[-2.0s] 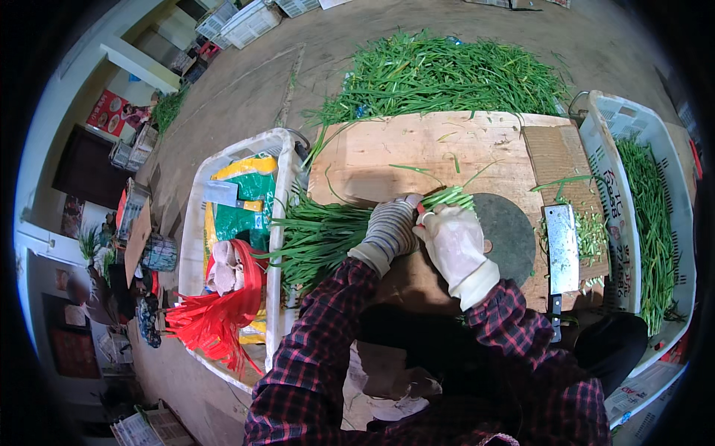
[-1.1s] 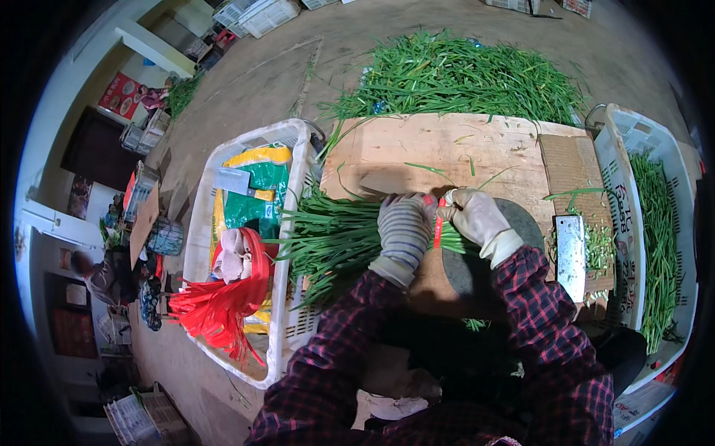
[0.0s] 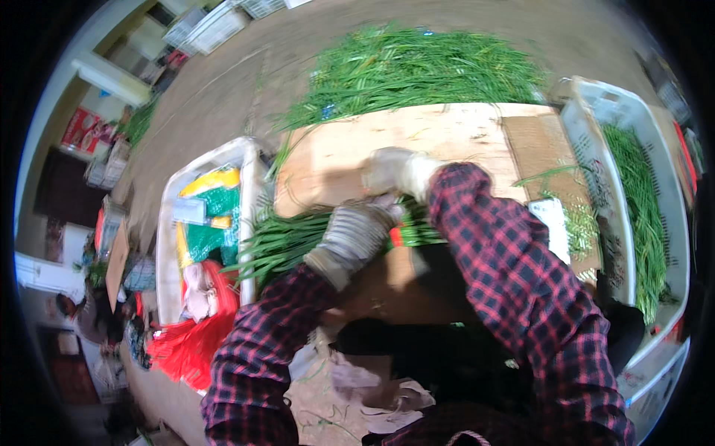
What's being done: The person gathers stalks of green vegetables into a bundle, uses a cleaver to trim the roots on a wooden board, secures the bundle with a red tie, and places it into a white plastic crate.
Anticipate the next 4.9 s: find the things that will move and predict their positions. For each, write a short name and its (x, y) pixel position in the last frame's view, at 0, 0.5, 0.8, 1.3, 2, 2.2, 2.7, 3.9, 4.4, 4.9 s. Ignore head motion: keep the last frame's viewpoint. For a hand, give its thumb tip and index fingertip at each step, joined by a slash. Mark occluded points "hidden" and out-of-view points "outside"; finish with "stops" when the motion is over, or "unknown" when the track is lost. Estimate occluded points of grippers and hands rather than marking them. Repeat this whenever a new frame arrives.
bundle of green chives: (324, 234) (349, 205) (505, 121) (438, 197) (453, 199) (470, 210) (467, 210) (516, 246) (537, 307) (653, 341)
red tie ribbon: (395, 233) (406, 193) (380, 136) (483, 203) hidden hidden hidden (517, 308) (515, 373) (622, 406)
cleaver with black handle: (551, 232) (551, 232) (551, 232) (541, 249) (592, 252) (591, 240) (572, 235) (583, 227) stops
left hand: (388, 217)/(389, 211) (401, 173)/(394, 164) (362, 101)/(347, 89) (477, 185)/(465, 175) (500, 244)/(519, 182) (532, 241)/(532, 187) (534, 238)/(526, 197) (467, 352)/(464, 312) (517, 331)/(521, 313) (653, 360)/(642, 330)
right hand: (374, 187)/(373, 182) (431, 187)/(436, 188) (445, 371)/(445, 361) (530, 303)/(550, 272) (580, 304)/(582, 301) (584, 291)/(589, 290) (574, 276)/(576, 283) (525, 324)/(501, 316) (517, 394)/(529, 342) (612, 406)/(643, 364)

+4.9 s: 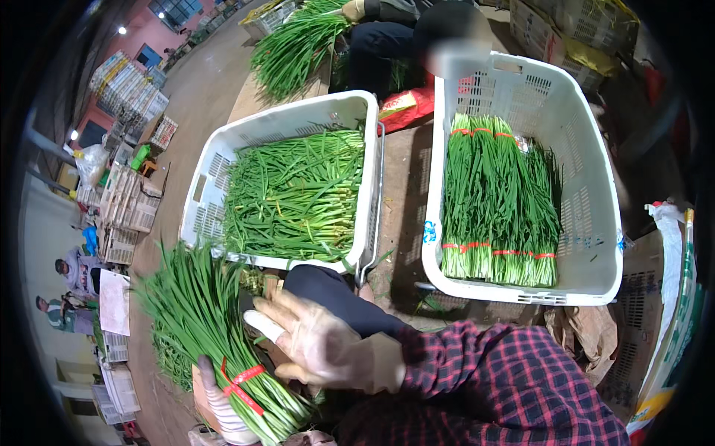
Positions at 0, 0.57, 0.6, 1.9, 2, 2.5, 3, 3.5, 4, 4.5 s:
bundle of green chives: (214, 340) (248, 222) (247, 222) (521, 187) (517, 187) (521, 186) (480, 165) hidden hidden hidden
red tie ribbon: (236, 385) (150, 257) (150, 249) (520, 143) (515, 139) (523, 142) (469, 134) hidden hidden hidden
left hand: (205, 360)/(225, 335) (180, 310)/(182, 265) (179, 296)/(182, 254) (436, 232)/(427, 194) (434, 228)/(426, 188) (445, 232)/(438, 185) (349, 239)/(350, 224) (307, 238)/(310, 228) (314, 228)/(311, 225) (319, 216)/(300, 197)
right hand: (275, 368)/(257, 322) (265, 247)/(252, 191) (263, 248)/(254, 184) (525, 190)/(525, 167) (528, 188)/(523, 164) (520, 183)/(520, 178) (364, 186)/(353, 158) (347, 239)/(336, 187) (360, 229)/(336, 191) (343, 197)/(331, 173)

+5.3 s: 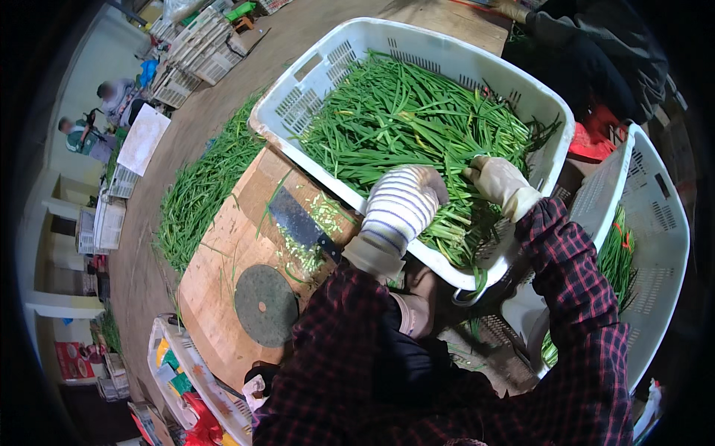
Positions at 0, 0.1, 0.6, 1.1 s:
left hand: (430, 196)/(437, 197) (433, 213)/(434, 211) (431, 185)/(442, 177) (438, 204)/(436, 201)
right hand: (468, 170)/(479, 170) (466, 172)/(479, 167) (470, 200)/(470, 135) (477, 173)/(467, 132)

